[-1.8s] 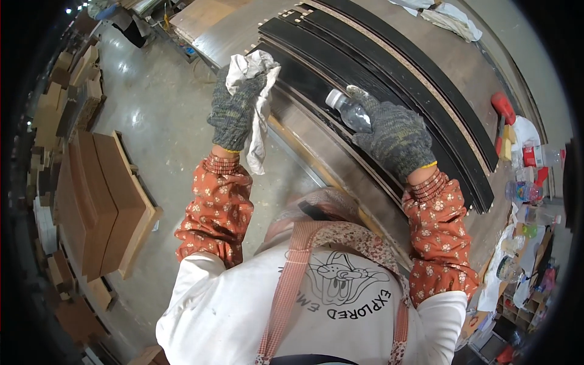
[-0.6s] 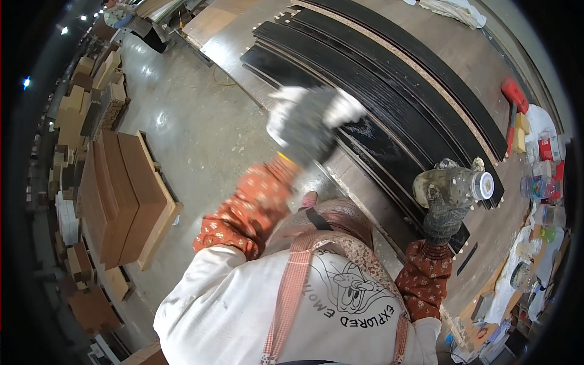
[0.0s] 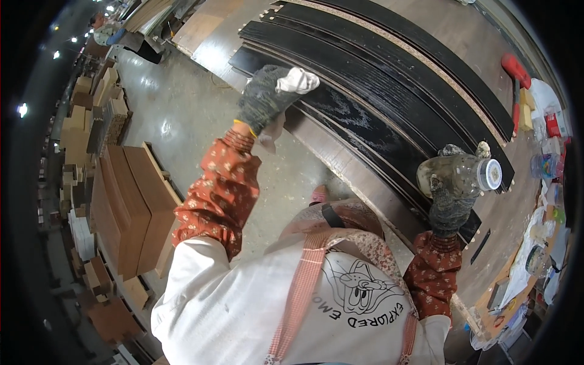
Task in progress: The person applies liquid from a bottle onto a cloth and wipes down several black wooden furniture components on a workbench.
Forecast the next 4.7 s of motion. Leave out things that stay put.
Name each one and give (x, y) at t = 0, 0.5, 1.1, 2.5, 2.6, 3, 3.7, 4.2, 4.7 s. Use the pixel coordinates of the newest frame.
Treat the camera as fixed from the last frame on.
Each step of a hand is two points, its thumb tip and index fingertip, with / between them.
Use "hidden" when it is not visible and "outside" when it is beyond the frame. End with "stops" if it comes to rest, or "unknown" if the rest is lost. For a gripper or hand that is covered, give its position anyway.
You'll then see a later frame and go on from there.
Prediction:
white wiping cloth: (290, 89) (299, 87) (311, 89) (264, 95) (263, 114) (269, 131) (275, 98) (308, 85) (285, 82)
clear plastic bottle with white cap: (454, 176) (457, 175) (456, 174) (436, 149) (406, 136) (294, 124) (329, 98) (418, 124) (418, 127)
left hand: (297, 89)/(285, 69) (310, 95)/(302, 74) (333, 97)/(332, 72) (272, 94)/(266, 82) (259, 102)/(259, 88) (263, 123)/(268, 106) (282, 100)/(280, 83) (303, 95)/(291, 67) (285, 90)/(287, 74)
right hand: (430, 167)/(457, 153) (429, 172)/(455, 149) (428, 173)/(456, 154) (421, 156)/(463, 125) (392, 148)/(436, 99) (328, 149)/(330, 118) (342, 122)/(354, 76) (397, 132)/(444, 107) (394, 137)/(434, 108)

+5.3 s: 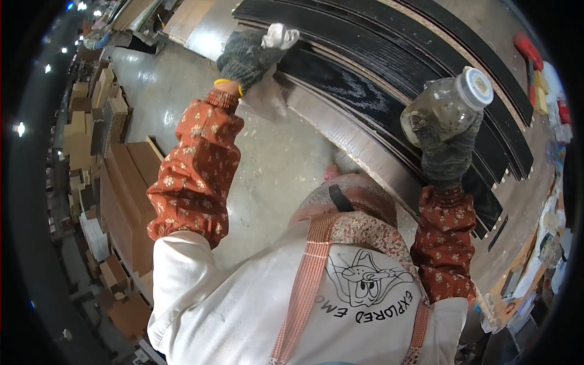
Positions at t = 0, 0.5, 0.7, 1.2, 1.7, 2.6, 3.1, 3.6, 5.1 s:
white wiping cloth: (276, 50) (306, 69) (438, 140) (474, 174) (498, 213) (449, 217) (431, 187) (447, 211) (516, 239)
clear plastic bottle with white cap: (444, 109) (495, 168) (513, 201) (529, 194) (516, 186) (527, 206) stops
left hand: (290, 73)/(290, 57) (314, 85)/(309, 59) (415, 135)/(418, 113) (438, 152)/(437, 128) (467, 190)/(471, 167) (334, 121)/(350, 69) (339, 124)/(354, 79) (336, 121)/(352, 77) (276, 93)/(274, 70)
right hand: (409, 125)/(454, 90) (483, 167)/(510, 151) (503, 193)/(527, 188) (518, 189)/(539, 186) (509, 194)/(530, 184) (478, 195)/(498, 190) (445, 175)/(460, 164) (469, 207)/(481, 198) (540, 251)/(551, 250)

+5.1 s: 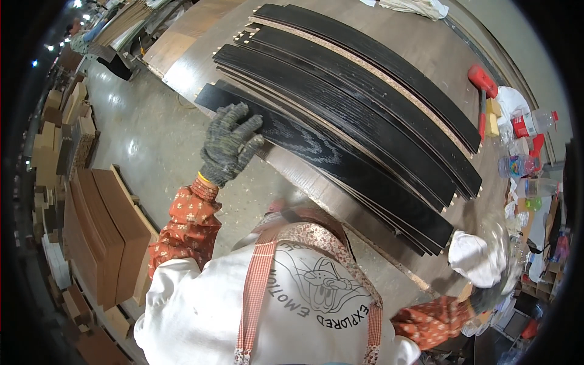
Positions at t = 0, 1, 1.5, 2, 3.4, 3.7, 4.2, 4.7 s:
white wiping cloth: (476, 255) (480, 254) (293, 147) (397, 244) (467, 269) stops
thin black scraper blade: hidden hidden hidden hidden (453, 242) (428, 260) (430, 279) (398, 239)
left hand: (258, 138)/(259, 117) (241, 121)/(252, 84) (248, 124)/(258, 86) (249, 127)/(257, 90) (234, 116)/(243, 85) (233, 116)/(242, 84) (241, 121)/(248, 83) (248, 119)/(252, 82)
right hand: (502, 261)/(514, 257) (506, 232)/(526, 214) (311, 148)/(328, 112) (414, 232)/(437, 209) (448, 254)/(457, 245) (424, 278)/(436, 263) (422, 281)/(425, 272) (321, 170)/(320, 149)

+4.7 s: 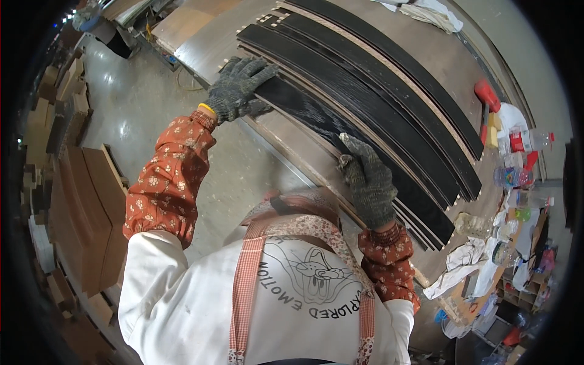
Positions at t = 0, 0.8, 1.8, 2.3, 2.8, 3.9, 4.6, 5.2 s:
thin black scraper blade: (402, 232) (315, 125) (317, 124) (321, 125) (322, 127) (364, 113) (425, 205) (446, 253)
left hand: (265, 104)/(275, 67) (274, 102)/(285, 69) (282, 104)/(287, 70) (283, 105)/(288, 71) (283, 101)/(286, 70) (338, 173)/(350, 152) (308, 141)/(327, 106) (289, 125)/(300, 86)
right hand: (346, 161)/(347, 140) (321, 144)/(321, 122) (323, 150)/(322, 121) (324, 154)/(324, 124) (326, 156)/(324, 124) (362, 128)/(368, 113) (367, 158)/(374, 144) (444, 257)/(451, 257)

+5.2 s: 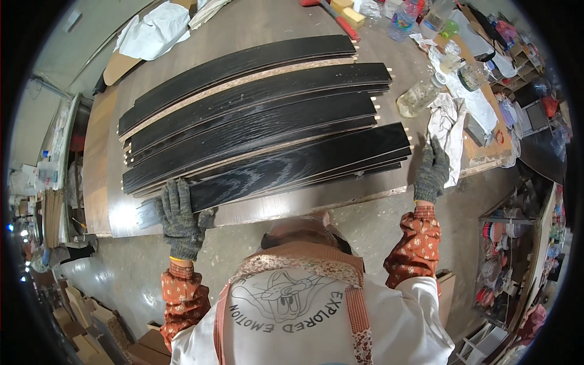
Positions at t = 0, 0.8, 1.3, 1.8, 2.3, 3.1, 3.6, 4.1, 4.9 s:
clear plastic bottle with white cap: (419, 97) (419, 97) (345, 181) (226, 242) (231, 244) (231, 245) (238, 239) (273, 242) (433, 93)
black wooden slat with dowels: (278, 171) (278, 171) (278, 171) (313, 163) (315, 170) (307, 174) (306, 170) (289, 165) (269, 166)
left hand: (208, 209)/(182, 182) (173, 224)/(155, 196) (174, 217)/(162, 183) (188, 225)/(170, 188) (186, 220)/(167, 191) (185, 221)/(167, 191) (187, 223)/(173, 188) (185, 218)/(172, 185) (164, 218)/(154, 190)
right hand: (428, 147)/(433, 139) (416, 91)/(422, 81) (356, 172)/(384, 136) (241, 253)/(255, 213) (249, 254)/(265, 216) (246, 258)/(264, 219) (249, 250)/(267, 212) (274, 243)/(311, 214) (419, 91)/(442, 79)

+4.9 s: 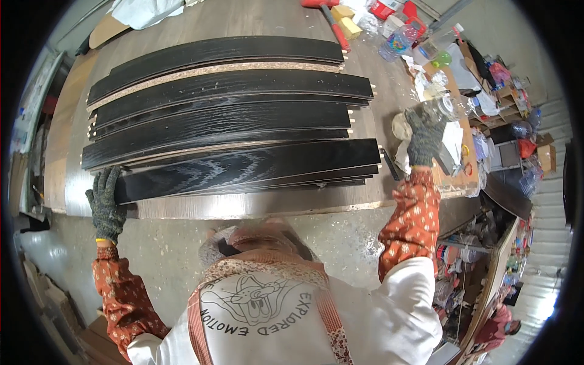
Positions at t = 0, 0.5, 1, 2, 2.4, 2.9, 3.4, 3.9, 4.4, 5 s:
white wiping cloth: (403, 155) (415, 159) (397, 194) (133, 195) (163, 199) (320, 182) (350, 190) (360, 205) (288, 149) (326, 150)
black wooden slat with dowels: (251, 167) (251, 167) (251, 167) (251, 167) (251, 167) (237, 165) (246, 157) (247, 152) (227, 166) (227, 166)
left hand: (120, 202)/(115, 169) (117, 202)/(112, 171) (130, 206)/(118, 161) (142, 196)/(132, 166) (134, 196)/(124, 168) (132, 212)/(123, 179) (123, 204)/(120, 186) (140, 203)/(130, 160) (141, 204)/(126, 171) (154, 214)/(123, 163)
right hand: (405, 114)/(430, 108) (426, 135)/(444, 116) (434, 145)/(438, 124) (168, 211)/(150, 194) (225, 196)/(213, 174) (332, 174)/(340, 161) (359, 178)/(375, 167) (376, 187)/(393, 178) (288, 164)/(283, 148) (286, 164)/(293, 134)

